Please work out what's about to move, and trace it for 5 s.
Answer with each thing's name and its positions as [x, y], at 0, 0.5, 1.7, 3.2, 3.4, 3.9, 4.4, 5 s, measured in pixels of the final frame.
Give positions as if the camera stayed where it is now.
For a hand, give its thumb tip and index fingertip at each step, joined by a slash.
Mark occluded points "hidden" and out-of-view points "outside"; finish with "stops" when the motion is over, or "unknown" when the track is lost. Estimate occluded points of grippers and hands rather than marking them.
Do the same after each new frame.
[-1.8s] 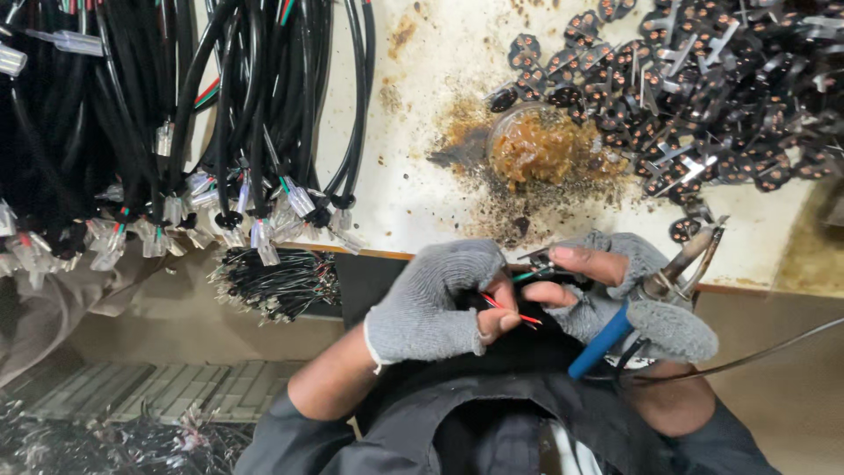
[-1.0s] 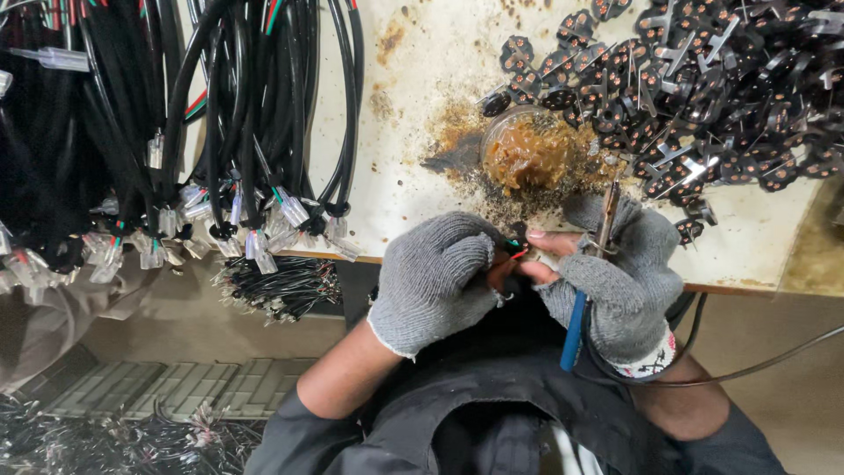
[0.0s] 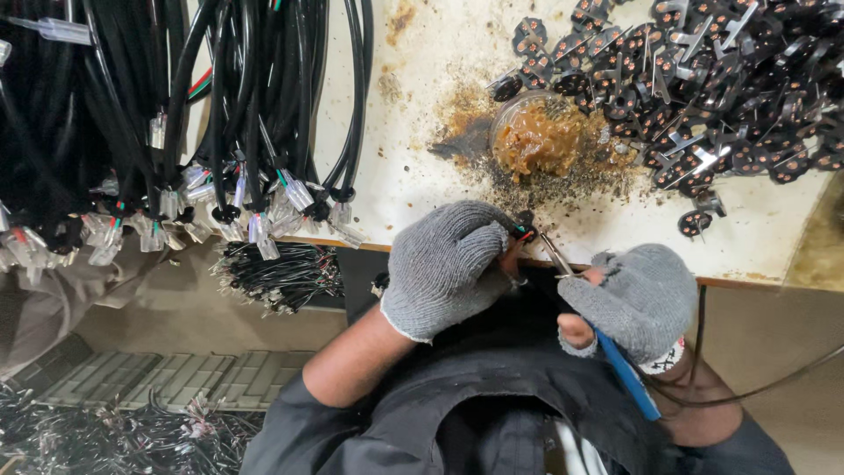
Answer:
blue-handled soldering iron: [593, 323] [574, 322] [634, 313] [647, 265] [654, 258] [609, 248] [636, 258] [685, 295]
black cable with red and green wires: [514, 240] [515, 239] [516, 241] [535, 265] [537, 260] hidden hidden hidden
black cable with red and green wires: [367, 90] [367, 90] [367, 90] [367, 90] [367, 90] [367, 90] [364, 65] [495, 294]
round black switch with copper contacts: [525, 224] [523, 224] [528, 229] [547, 249] [549, 247] hidden hidden hidden
round black switch with copper contacts: [694, 223] [694, 223] [694, 223] hidden hidden [539, 242] stops
left hand: [510, 264]/[505, 244] [515, 256]/[508, 245] [512, 263]/[504, 248] [548, 284]/[532, 255] [530, 285]/[529, 251] [380, 140]/[326, 102] [378, 134]/[341, 128] [460, 318]/[453, 304]
right hand: [554, 320]/[565, 287] [555, 312]/[558, 312] [580, 301]/[575, 277] [569, 253]/[566, 244] [561, 245]/[579, 247] [546, 238]/[568, 224] [575, 245]/[605, 219] [621, 284]/[585, 287]

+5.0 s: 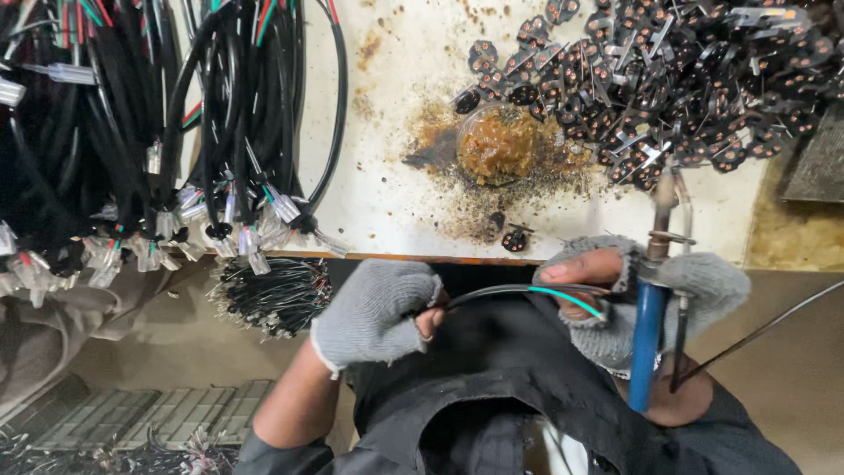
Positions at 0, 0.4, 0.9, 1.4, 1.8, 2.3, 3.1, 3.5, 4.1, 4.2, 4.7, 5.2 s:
blue-handled soldering iron: [654, 284] [577, 290] [608, 285] [596, 321] [628, 296] [615, 274] [568, 253] [578, 259] [591, 303] [586, 302] [583, 327] [567, 323]
black cable with red and green wires: [475, 293] [493, 287] [483, 296] [491, 275] [477, 281] [482, 274] [413, 179] [429, 263] [479, 257] stops
left hand: [443, 318]/[437, 307] [489, 334]/[495, 265] [490, 299]/[490, 291] [478, 290]/[480, 274] [496, 308]/[497, 297] [503, 283]/[493, 278] [460, 180]/[441, 180] [462, 265]/[452, 256] [501, 272]/[486, 247] [501, 274]/[483, 250] [505, 259]/[490, 237] [497, 271]/[493, 241]
right hand: [595, 278]/[562, 284] [517, 286]/[513, 274] [524, 290]/[525, 279] [531, 294]/[537, 273] [567, 305]/[551, 285] [527, 282]/[532, 269] [508, 240]/[531, 230] [511, 261]/[537, 241] [543, 321]/[567, 268] [541, 316]/[564, 268] [550, 308]/[552, 288] [548, 321]/[539, 299]

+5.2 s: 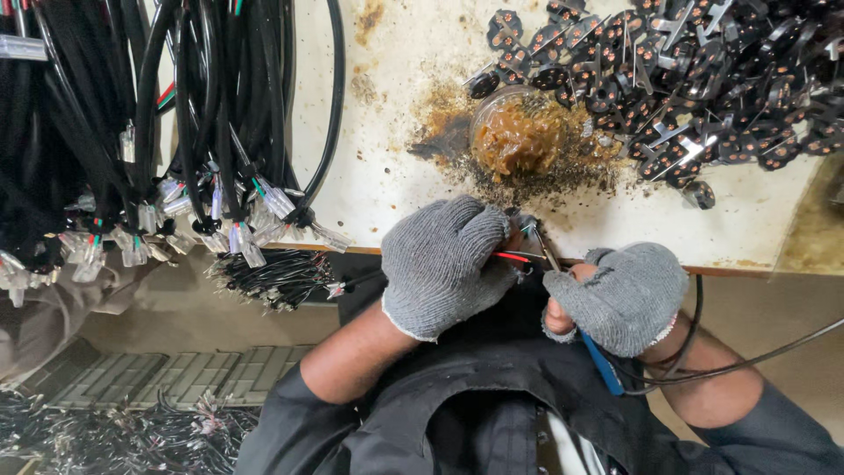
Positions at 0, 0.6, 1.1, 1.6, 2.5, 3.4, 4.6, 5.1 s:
blue-handled soldering iron: [578, 314] [593, 321] [581, 314] [630, 259] [629, 273] [647, 276] [645, 260] [624, 271]
black cable with red and green wires: [498, 255] [500, 251] [501, 251] [503, 252] [507, 253] [505, 276] [433, 170] [470, 281]
round black switch with copper contacts: [527, 226] [527, 226] [527, 226] [528, 225] [527, 222] [506, 224] [432, 98] [511, 237]
left hand: [508, 263]/[506, 233] [513, 258]/[505, 233] [511, 260]/[504, 230] [513, 261]/[505, 233] [515, 263]/[502, 236] [515, 290]/[512, 278] [459, 177]/[443, 173] [497, 312]/[480, 297]
right hand: [558, 311]/[549, 289] [562, 299]/[561, 285] [550, 300]/[567, 299] [584, 259]/[602, 228] [527, 265]/[554, 250] [547, 277]/[560, 271] [555, 244]/[569, 236] [534, 267]/[553, 225]

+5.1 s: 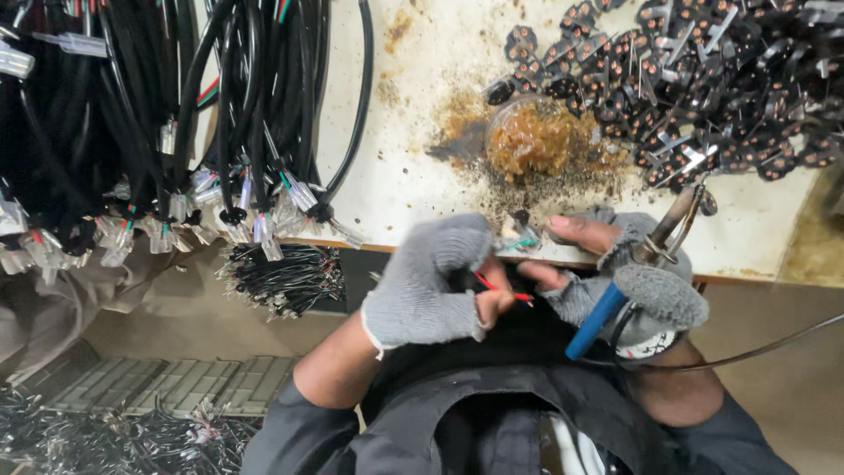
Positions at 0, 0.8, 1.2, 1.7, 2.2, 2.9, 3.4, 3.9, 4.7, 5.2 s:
blue-handled soldering iron: [630, 277] [593, 261] [591, 258] [591, 324] [576, 322] [579, 319] [573, 314] [795, 277] [785, 264] [669, 277]
black cable with red and green wires: [481, 280] [514, 238] [514, 237] [516, 237] stops
round black switch with copper contacts: [704, 202] [704, 202] [704, 202] [704, 202] [704, 202] [704, 202] [704, 202] [704, 202] [697, 208] [569, 233]
left hand: [506, 310]/[490, 296] [509, 262]/[499, 237] [513, 258]/[505, 230] [520, 241]/[502, 240] [523, 242]/[502, 242] [519, 249]/[510, 235] [518, 239]/[500, 238] [520, 240]/[500, 239] [523, 243]/[507, 234] [526, 240]/[517, 228]
right hand: [543, 272]/[562, 232] [529, 244]/[542, 213] [528, 246]/[538, 217] [553, 312]/[565, 287] [552, 308]/[551, 302] [555, 302]/[564, 321] [545, 309]/[548, 292] [737, 273]/[760, 255] [705, 241]/[747, 233] [602, 240]/[609, 228]

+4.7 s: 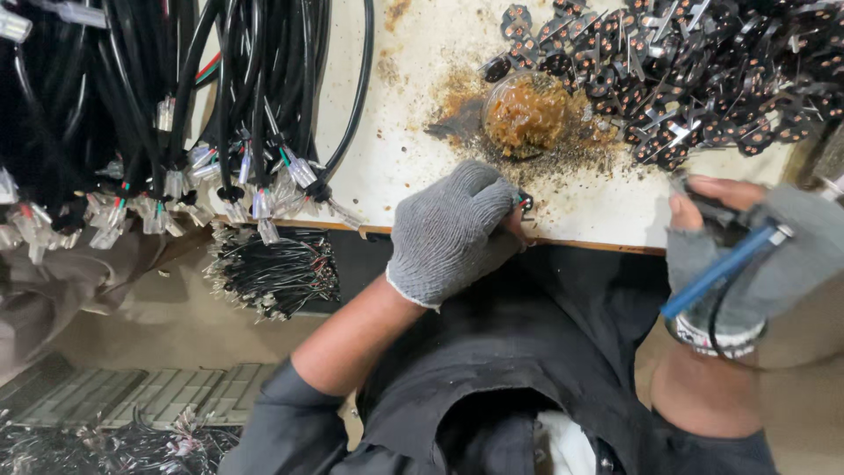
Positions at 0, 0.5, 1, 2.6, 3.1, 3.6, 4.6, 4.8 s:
blue-handled soldering iron: [762, 237] [657, 251] [604, 233] [593, 241] [616, 242] [647, 266] [633, 269] [632, 251]
black cable with red and green wires: [365, 79] [365, 79] [365, 79] hidden [369, 104] [495, 264] [493, 302] [494, 267]
round black switch with copper contacts: [681, 186] [561, 211] hidden hidden [547, 194] stops
left hand: [517, 224]/[502, 214] [519, 221]/[511, 208] [515, 240]/[505, 215] [503, 49]/outside [371, 146]/[351, 137] [473, 305]/[479, 264] [497, 381]/[503, 305] [528, 317]/[506, 277]
right hand: [688, 220]/[726, 210] [592, 219]/[599, 207] [575, 200]/[566, 184] [553, 204]/[562, 192] [556, 220]/[581, 212] [558, 258]/[569, 245] [541, 288]/[554, 276] [538, 266]/[547, 258]

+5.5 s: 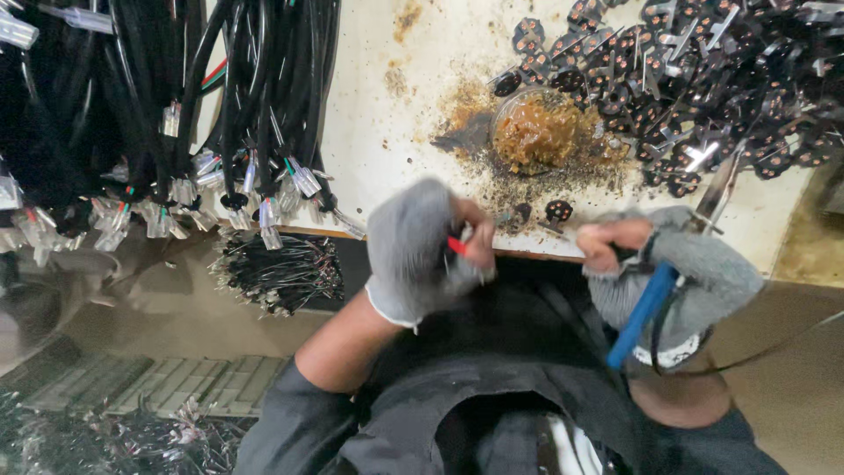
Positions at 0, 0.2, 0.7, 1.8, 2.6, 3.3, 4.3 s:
blue-handled soldering iron: [670, 267] [636, 250] [609, 251] [593, 325] [581, 317] [585, 325] [629, 256]
black cable with red and green wires: [451, 243] [443, 172] [433, 221] [505, 249] stops
round black switch with copper contacts: [559, 211] [559, 211] [543, 225] [529, 224] stops
left hand: [495, 233]/[481, 231] [488, 171]/[468, 169] [481, 202]/[467, 200] [513, 255]/[502, 238] [512, 253]/[504, 231] [516, 254]/[504, 233] [521, 262]/[501, 239]
right hand: [579, 237]/[592, 238] [586, 222]/[597, 230] [548, 241]/[566, 236] [556, 312]/[564, 286] [549, 297]/[564, 295] [556, 309]/[557, 292] [561, 253]/[595, 230]

